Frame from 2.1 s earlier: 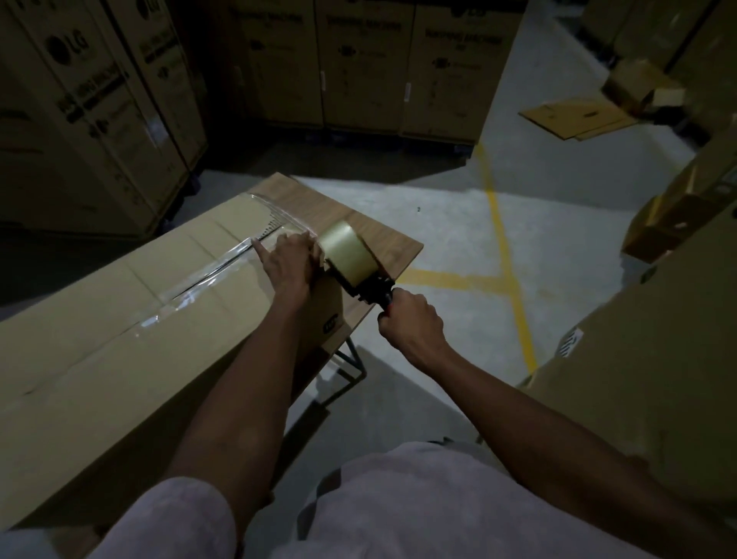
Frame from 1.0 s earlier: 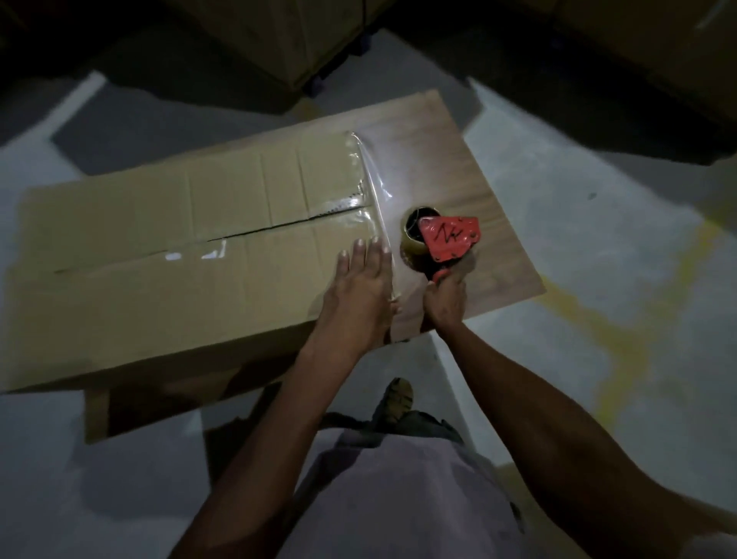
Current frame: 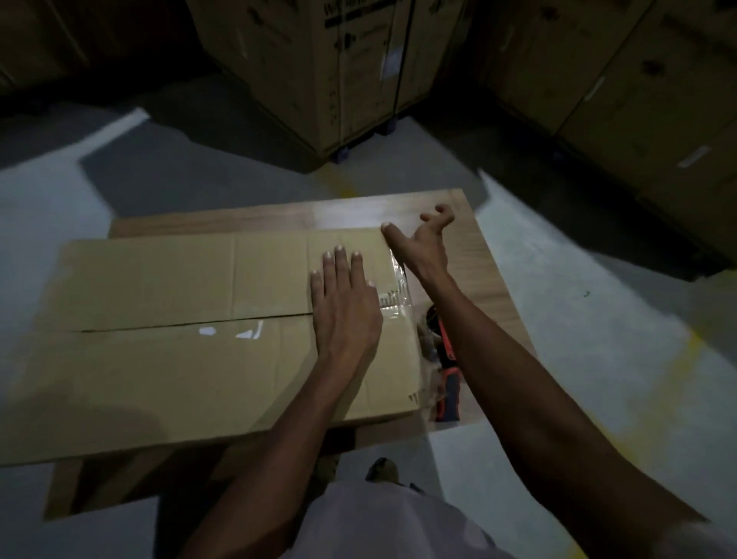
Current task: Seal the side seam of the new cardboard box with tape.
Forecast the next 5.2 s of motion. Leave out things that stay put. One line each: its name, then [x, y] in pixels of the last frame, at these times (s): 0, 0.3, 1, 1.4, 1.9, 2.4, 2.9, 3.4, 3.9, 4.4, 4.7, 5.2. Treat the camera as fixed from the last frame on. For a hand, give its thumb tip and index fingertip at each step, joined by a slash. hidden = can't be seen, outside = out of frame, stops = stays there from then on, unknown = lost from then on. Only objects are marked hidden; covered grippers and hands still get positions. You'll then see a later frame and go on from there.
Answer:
long brown cardboard box: [219, 334] [219, 334] [219, 334] [219, 334] [219, 334] [219, 334] [225, 332] [240, 333] [190, 283] [215, 329] [218, 324] [214, 348]
left hand: [367, 282]/[351, 251] [366, 281]/[351, 251] [366, 283]/[349, 252] [365, 280]/[350, 251] [369, 288]/[353, 257] [369, 285]/[353, 255] [337, 296]/[338, 287] [141, 296]/[108, 231] [55, 293]/[17, 270] [101, 485]/[20, 456] [254, 474]/[203, 462] [428, 380]/[384, 373]
right hand: [383, 222]/[430, 208] [398, 214]/[420, 199] [408, 279]/[409, 280] [446, 364]/[437, 357] [411, 335]/[408, 348] [398, 271]/[401, 279] [355, 404]/[420, 417] [147, 390]/[266, 410] [209, 313]/[231, 306] [234, 447]/[335, 440] [332, 353]/[351, 348] [400, 249]/[403, 241]

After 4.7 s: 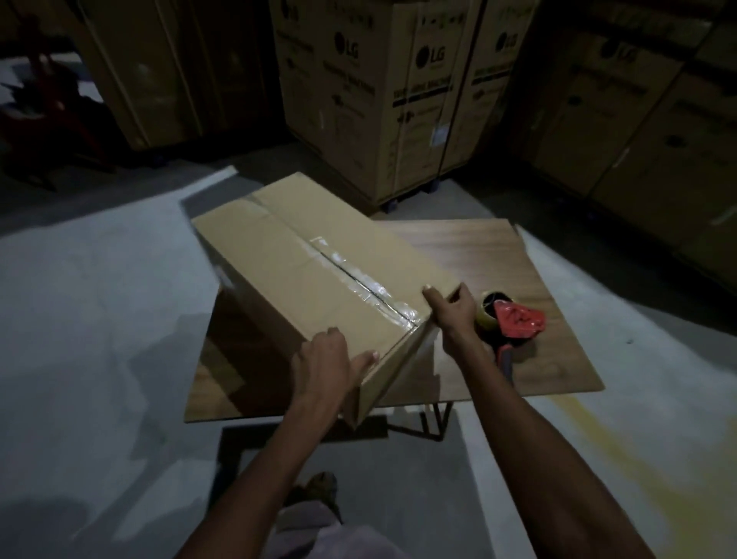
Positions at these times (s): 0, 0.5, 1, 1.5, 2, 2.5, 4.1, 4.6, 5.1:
long brown cardboard box: [328, 282] [321, 301] [335, 298] [327, 300] stops
red tape dispenser with clear tape roll: [509, 326] [509, 326] [508, 320] [572, 243] [538, 231] [536, 235] [507, 281] [513, 285] [526, 306]
left hand: [379, 348]/[339, 344] [499, 308]/[464, 305] [518, 292]/[508, 302] [493, 222]/[497, 265] [513, 181]/[501, 222] [487, 202]/[487, 214] [463, 215]/[450, 226] [468, 244]/[465, 250] [479, 279]/[475, 281]
right hand: [424, 292]/[437, 290] [471, 231]/[471, 229] [500, 359]/[516, 355] [553, 283]/[554, 301] [523, 278]/[525, 280] [507, 273]/[505, 273] [499, 308]/[501, 325] [509, 323]/[514, 346] [528, 357]/[533, 387]

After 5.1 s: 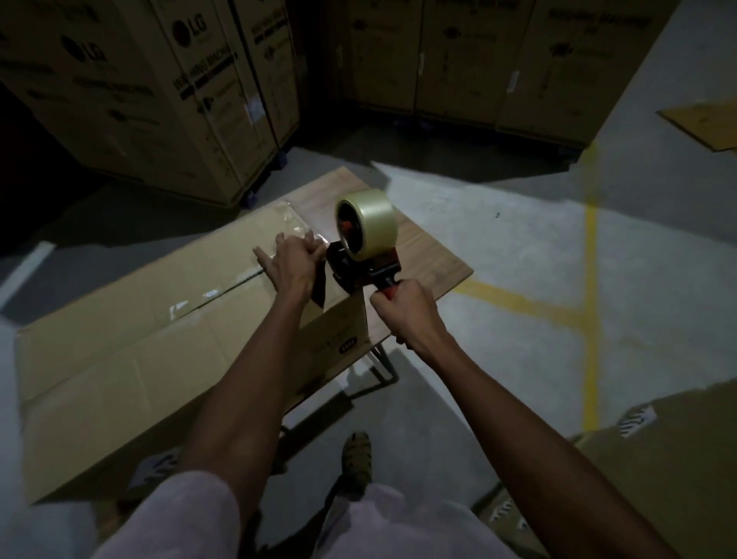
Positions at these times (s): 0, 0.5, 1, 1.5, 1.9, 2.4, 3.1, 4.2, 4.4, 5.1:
red tape dispenser with clear tape roll: [365, 248] [391, 287] [384, 306] [379, 303] [396, 304] [392, 319] [403, 257] [363, 255] stops
left hand: [317, 244]/[318, 247] [342, 265]/[339, 264] [333, 266]/[332, 270] [337, 268]/[335, 281] [342, 265]/[340, 277] [339, 266]/[339, 276] [362, 295]/[337, 259] [287, 239]/[268, 224] [284, 236]/[263, 221] [283, 236]/[262, 222]
right hand: [376, 295]/[393, 317] [405, 338]/[418, 355] [408, 357]/[423, 358] [404, 356]/[415, 359] [421, 364]/[432, 371] [429, 371]/[434, 367] [406, 290]/[417, 296] [305, 239]/[307, 235] [278, 204]/[283, 223] [273, 224]/[278, 220]

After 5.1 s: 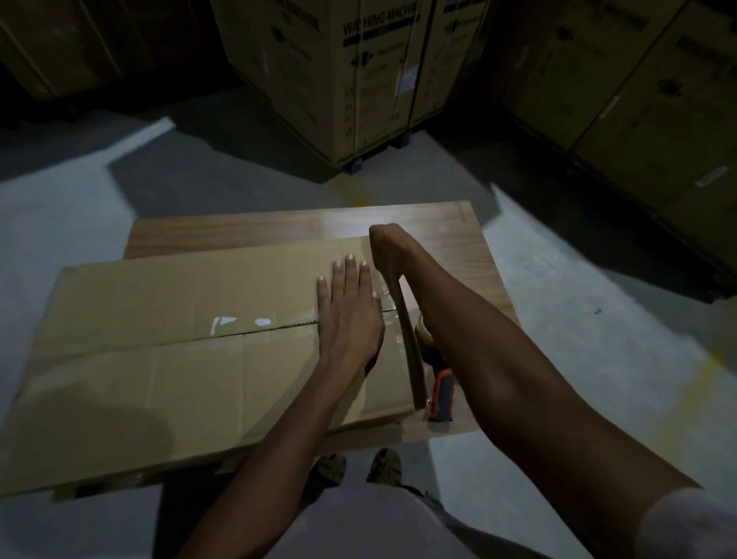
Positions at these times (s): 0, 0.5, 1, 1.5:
left hand: [372, 291]/[358, 260] [374, 294]/[360, 261] [376, 298]/[361, 262] [374, 315]/[367, 294]
right hand: [367, 259]/[374, 253] [383, 238]/[385, 244] [423, 375]/[407, 377] [424, 408]/[417, 405]

